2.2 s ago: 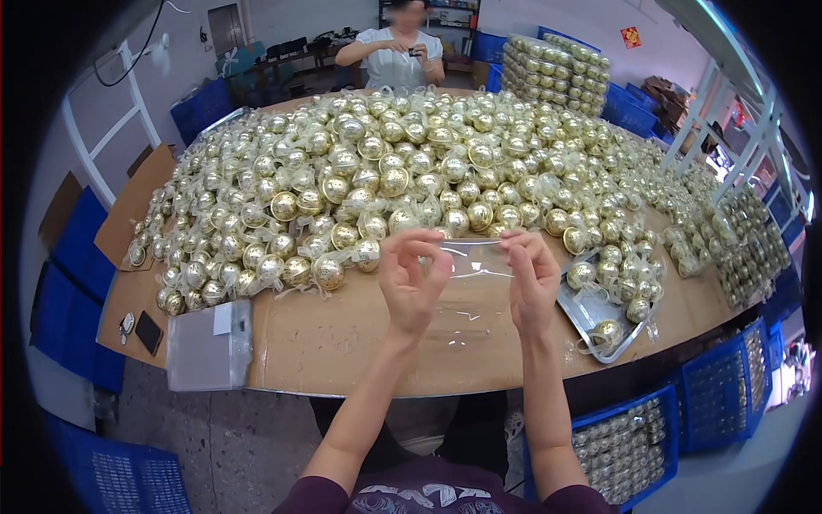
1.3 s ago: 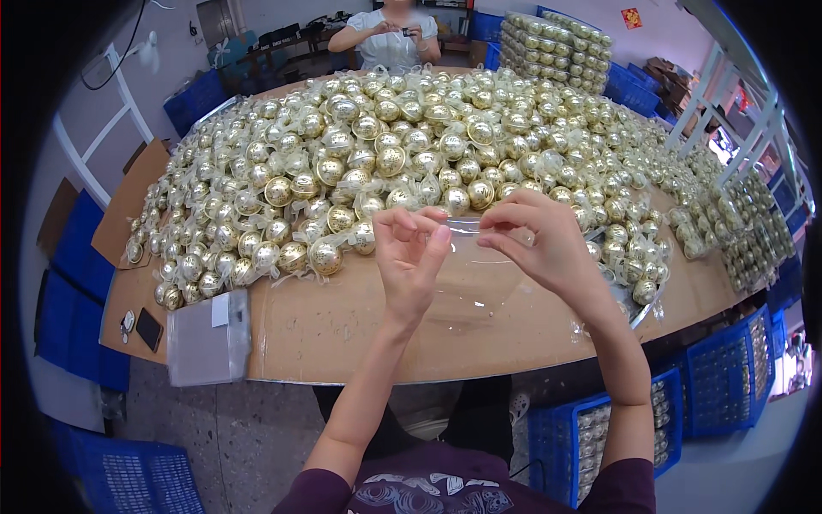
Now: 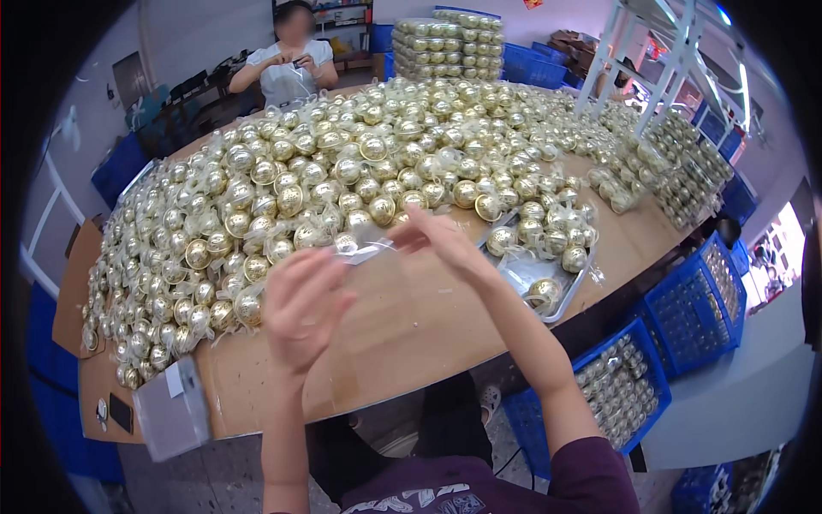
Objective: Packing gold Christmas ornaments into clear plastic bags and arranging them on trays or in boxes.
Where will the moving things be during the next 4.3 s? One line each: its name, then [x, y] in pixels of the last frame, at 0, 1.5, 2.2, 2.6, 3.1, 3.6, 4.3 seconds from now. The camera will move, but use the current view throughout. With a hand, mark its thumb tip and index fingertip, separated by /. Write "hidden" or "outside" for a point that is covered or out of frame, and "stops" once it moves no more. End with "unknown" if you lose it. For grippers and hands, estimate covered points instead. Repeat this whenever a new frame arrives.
clear plastic box: [372, 296] hidden [378, 359] [382, 357] [379, 357] [380, 358] hidden
gold ball ornament: hidden [436, 322] [331, 351] stops
gold ball ornament: hidden [409, 229] [409, 229] [420, 227] [477, 317] [394, 377] [350, 385]
right hand: [406, 219]/[400, 228] [438, 350]/[438, 305] [440, 303]/[428, 305] [416, 236]/[430, 218] [475, 339]/[480, 299] [413, 380]/[393, 364] [375, 250]/[351, 234]

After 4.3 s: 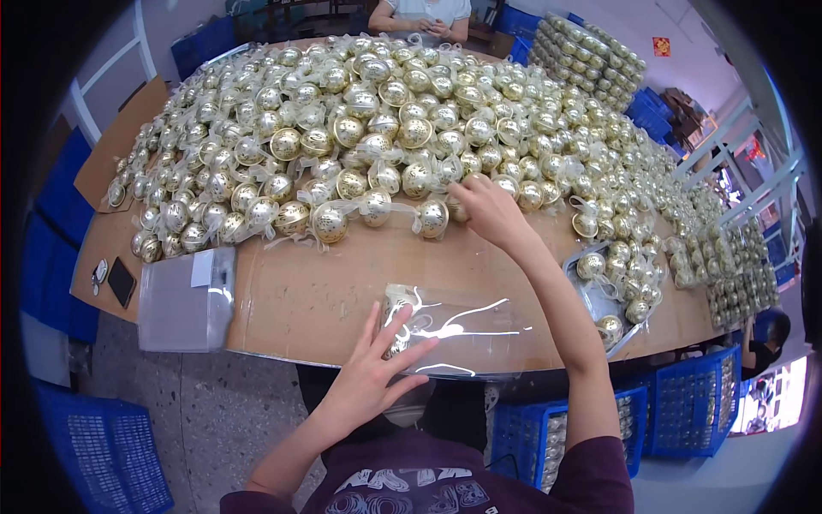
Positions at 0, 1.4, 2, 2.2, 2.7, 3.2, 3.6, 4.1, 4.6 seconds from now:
gold ball ornament: [459, 206] [432, 322] [435, 308] hidden hidden hidden hidden hidden hidden
gold ball ornament: [432, 218] [432, 218] [432, 218] [427, 215] [536, 297] [437, 351] stops
gold ball ornament: hidden hidden hidden hidden [589, 265] [589, 265] [620, 269] [624, 258] [549, 328]
right hand: [469, 218]/[455, 193] [450, 346]/[449, 306] [509, 272]/[502, 244] [433, 239]/[424, 198] [524, 317]/[534, 270] [454, 361]/[436, 331] [615, 278]/[613, 257] [610, 273]/[620, 246] [536, 339]/[558, 307]

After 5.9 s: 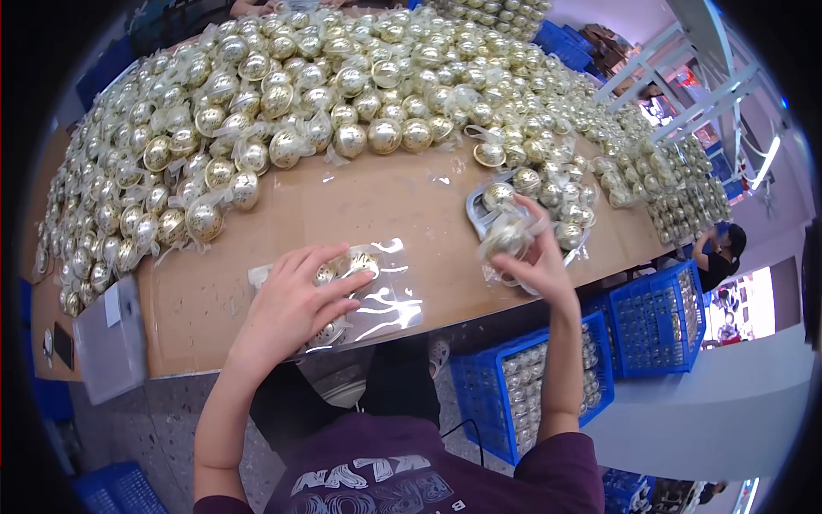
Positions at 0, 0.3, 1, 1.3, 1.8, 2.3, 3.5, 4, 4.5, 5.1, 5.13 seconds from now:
clear plastic box: [337, 296] [331, 297] [336, 295] [332, 296] [332, 302] [318, 298] [277, 310] [283, 314] [309, 308] [376, 332] [383, 324]
gold ball ornament: [510, 235] [438, 279] [369, 318] [369, 318] [369, 318] [374, 311] hidden hidden hidden hidden hidden
right hand: [499, 258]/[516, 207] [443, 307]/[462, 267] [430, 307]/[426, 284] [414, 319]/[415, 279] [410, 325]/[401, 301] [420, 321]/[438, 257] [356, 255]/[355, 229] [359, 260]/[365, 239] [382, 246]/[387, 225] [303, 335]/[403, 272] [292, 334]/[395, 281]

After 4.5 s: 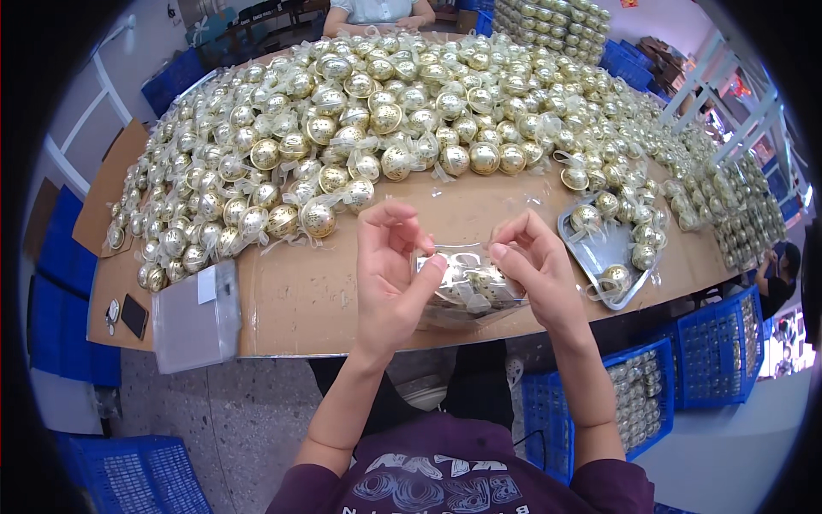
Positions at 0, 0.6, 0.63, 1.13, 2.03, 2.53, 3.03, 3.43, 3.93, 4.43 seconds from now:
clear plastic box: [465, 285] [442, 285] [443, 283] [696, 244] [687, 260] stops
clear plastic box with label: hidden [200, 337] [200, 337] [205, 316] [353, 307] [417, 371] [462, 274] [470, 268] [489, 287] [502, 290]
left hand: [441, 259]/[405, 219] [427, 234]/[422, 237] [430, 235]/[425, 236] [233, 301]/[205, 273] [400, 373]/[394, 352] [430, 365]/[413, 311] [414, 255]/[407, 259] [424, 279]/[417, 225] [460, 277]/[400, 225] [458, 265]/[423, 225]
right hand: [492, 254]/[495, 237] [411, 330]/[506, 278] [398, 329]/[498, 287] [669, 266]/[713, 251] [410, 300]/[387, 280] [438, 340]/[457, 308] [534, 221]/[517, 231] [520, 267]/[520, 198] [551, 256]/[572, 196] [513, 289]/[521, 255]

